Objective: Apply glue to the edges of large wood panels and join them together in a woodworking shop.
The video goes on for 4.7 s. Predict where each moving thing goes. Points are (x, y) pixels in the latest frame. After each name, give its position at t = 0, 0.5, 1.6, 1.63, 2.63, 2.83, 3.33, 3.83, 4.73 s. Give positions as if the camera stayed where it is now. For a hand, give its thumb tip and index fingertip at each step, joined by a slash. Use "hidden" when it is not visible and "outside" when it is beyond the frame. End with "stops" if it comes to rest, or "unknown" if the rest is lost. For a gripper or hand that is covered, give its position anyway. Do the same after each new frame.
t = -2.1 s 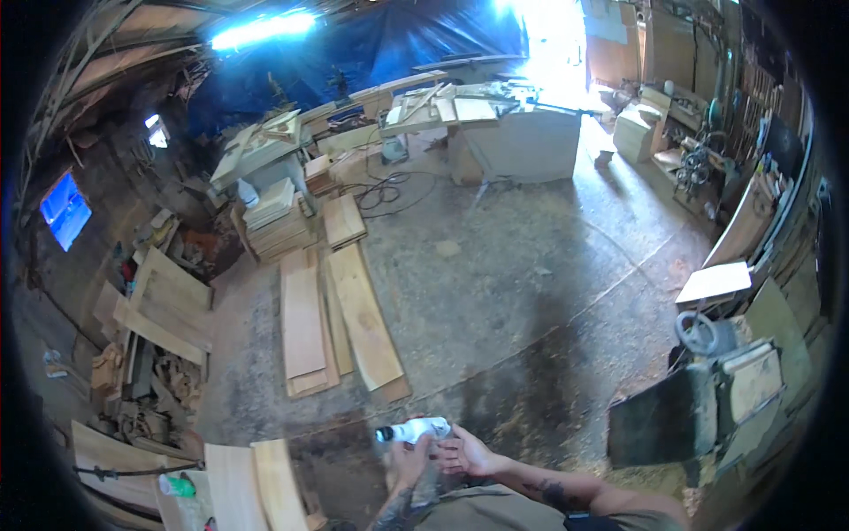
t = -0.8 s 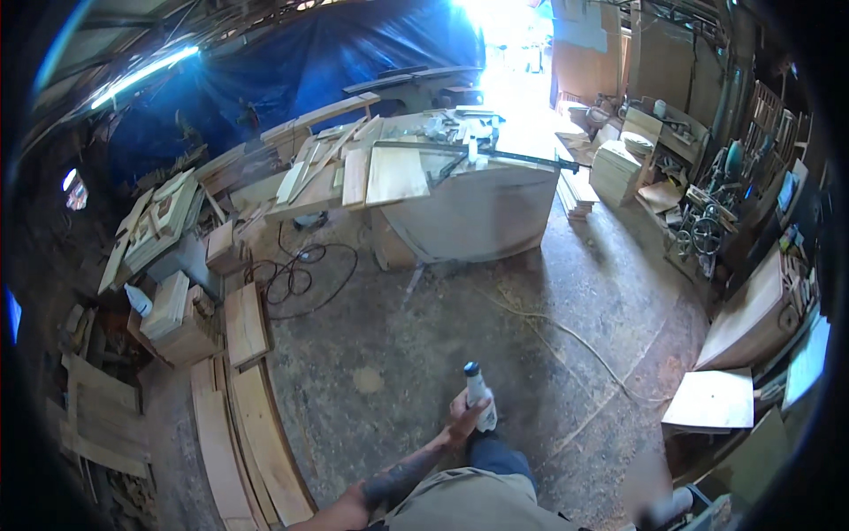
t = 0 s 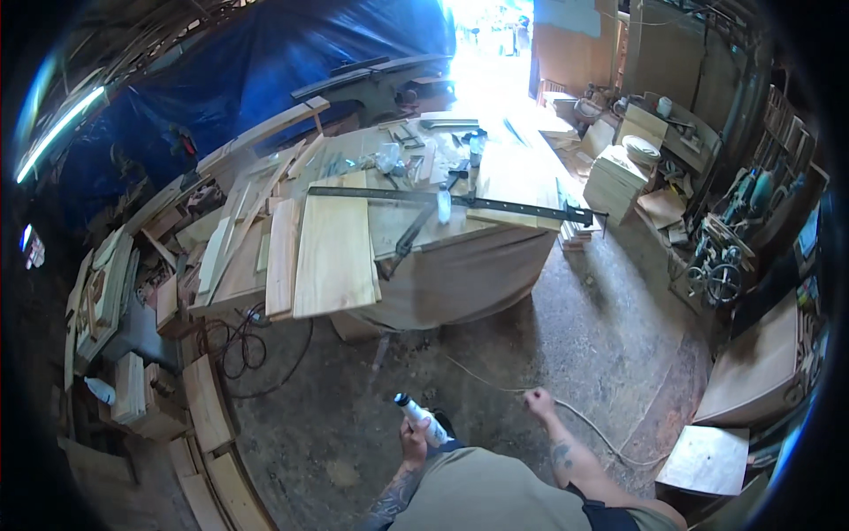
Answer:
white plastic glue bottle with black cap: (422, 419) (412, 290) (462, 274) (463, 277) (454, 248) (450, 237) (457, 221) (457, 224) (458, 235)
left hand: (425, 421)/(423, 413) (416, 295)/(419, 285) (467, 270)/(457, 278) (467, 272)/(456, 280) (462, 245)/(452, 247) (462, 233)/(455, 239) (472, 215)/(455, 219) (472, 216)/(451, 219) (473, 225)/(449, 231)
right hand: (525, 397)/(527, 398) (560, 355)/(563, 358) (477, 164)/(478, 165) (475, 165)/(478, 167) (498, 208)/(500, 212) (475, 214)/(479, 221) (477, 190)/(481, 193) (464, 193)/(469, 196) (460, 199)/(463, 199)

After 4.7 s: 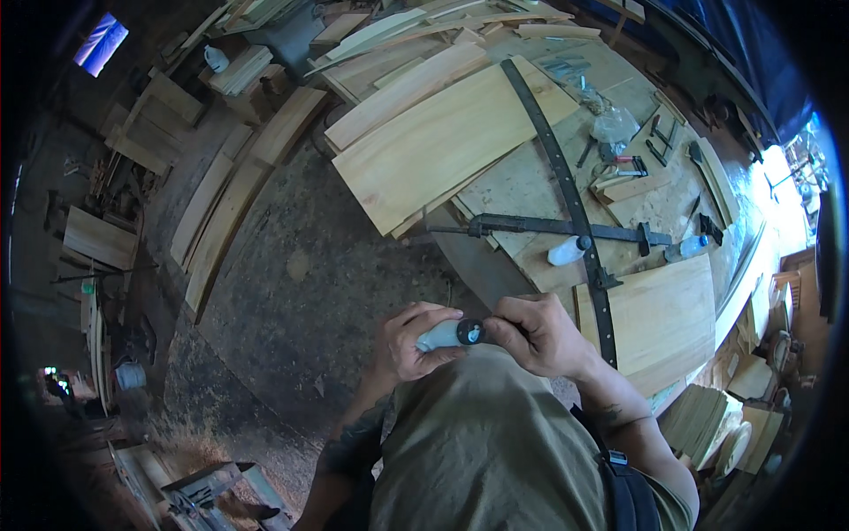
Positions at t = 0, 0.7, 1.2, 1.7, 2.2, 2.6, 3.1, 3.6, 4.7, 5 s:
white plastic glue bottle with black cap: (446, 335) (450, 331) (449, 335) (451, 341) (452, 344) (452, 342) (446, 340) (457, 349) stops
left hand: (470, 354)/(455, 314) (471, 350)/(463, 310) (470, 354)/(462, 314) (465, 353)/(453, 322) (464, 356)/(448, 329) (463, 354)/(449, 327) (463, 354)/(451, 322) (472, 363)/(462, 333) stops
right hand: (490, 327)/(502, 329) (496, 324)/(510, 334) (495, 328)/(510, 338) (496, 342)/(514, 344) (492, 342)/(509, 348) (490, 337)/(502, 346) (511, 342)/(499, 339) (509, 350)/(471, 329) (503, 337)/(498, 334) (502, 347)/(501, 335)

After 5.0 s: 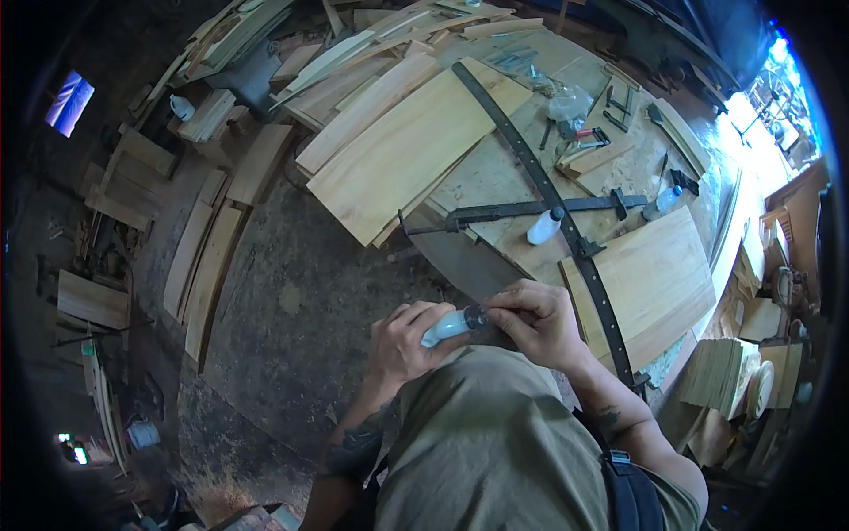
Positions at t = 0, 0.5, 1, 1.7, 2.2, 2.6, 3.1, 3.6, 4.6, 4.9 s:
white plastic glue bottle with black cap: (451, 325) (457, 336) (454, 323) (453, 342) (451, 353) (451, 333) (452, 339) (450, 323) (458, 323) (464, 323)
left hand: (467, 333)/(450, 311) (477, 341)/(462, 316) (477, 332)/(460, 309) (470, 354)/(460, 326) (470, 362)/(458, 341) (470, 343)/(456, 321) (466, 351)/(452, 327) (465, 332)/(445, 313) (473, 334)/(459, 311) (479, 328)/(463, 310)
right hand: (493, 318)/(489, 306) (496, 312)/(490, 312) (489, 318)/(489, 310) (501, 337)/(499, 334) (490, 350)/(491, 352) (491, 325)/(493, 326) (485, 331)/(492, 325) (483, 312)/(494, 315) (492, 313)/(507, 314) (501, 307)/(510, 304)

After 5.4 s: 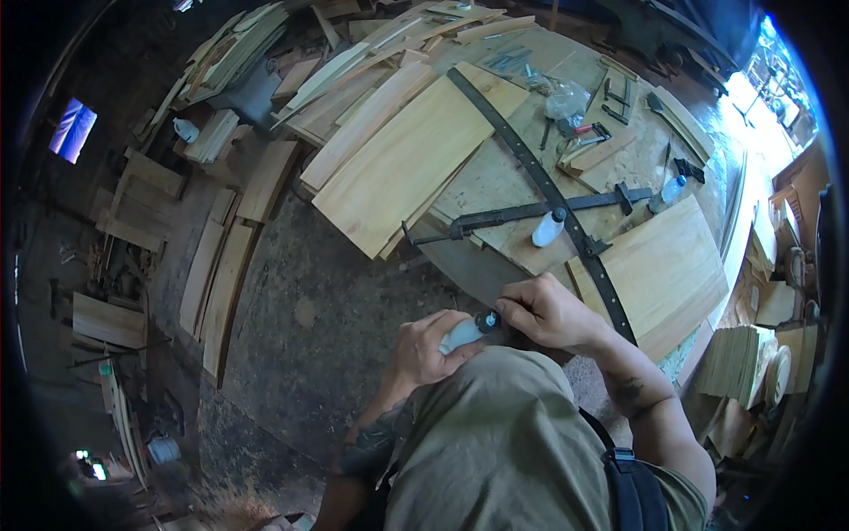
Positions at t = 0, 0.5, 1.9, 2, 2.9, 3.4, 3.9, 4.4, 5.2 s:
white plastic glue bottle with black cap: (466, 333) (459, 351) (232, 455) (225, 456) (160, 436) (172, 454) (173, 489) (158, 479) (116, 434)
left hand: (484, 342)/(470, 320) (462, 376)/(458, 349) (242, 446)/(221, 442) (234, 450)/(214, 446) (159, 429)/(156, 428) (167, 451)/(171, 449) (170, 490)/(174, 487) (156, 482)/(159, 482) (150, 457)/(153, 458)
right hand: (502, 309)/(511, 316) (516, 341)/(520, 341) (376, 316)/(383, 307) (367, 305)/(375, 297) (292, 277)/(298, 276) (224, 348)/(229, 346) (223, 361)/(227, 355) (187, 412)/(190, 409) (111, 430)/(111, 427)

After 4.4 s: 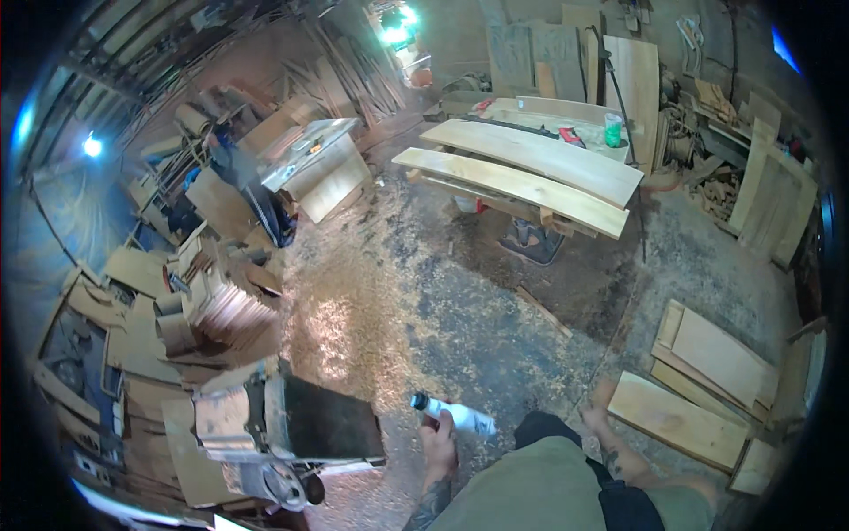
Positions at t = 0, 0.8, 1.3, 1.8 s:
white plastic glue bottle with black cap: (455, 416) (533, 191) (548, 107) (573, 147)
left hand: (443, 412)/(444, 403) (484, 276)/(477, 262) (444, 217)/(444, 215) (482, 176)/(483, 169)
right hand: (580, 408)/(583, 414) (543, 181)/(547, 178) (546, 99)/(563, 96) (584, 138)/(589, 139)

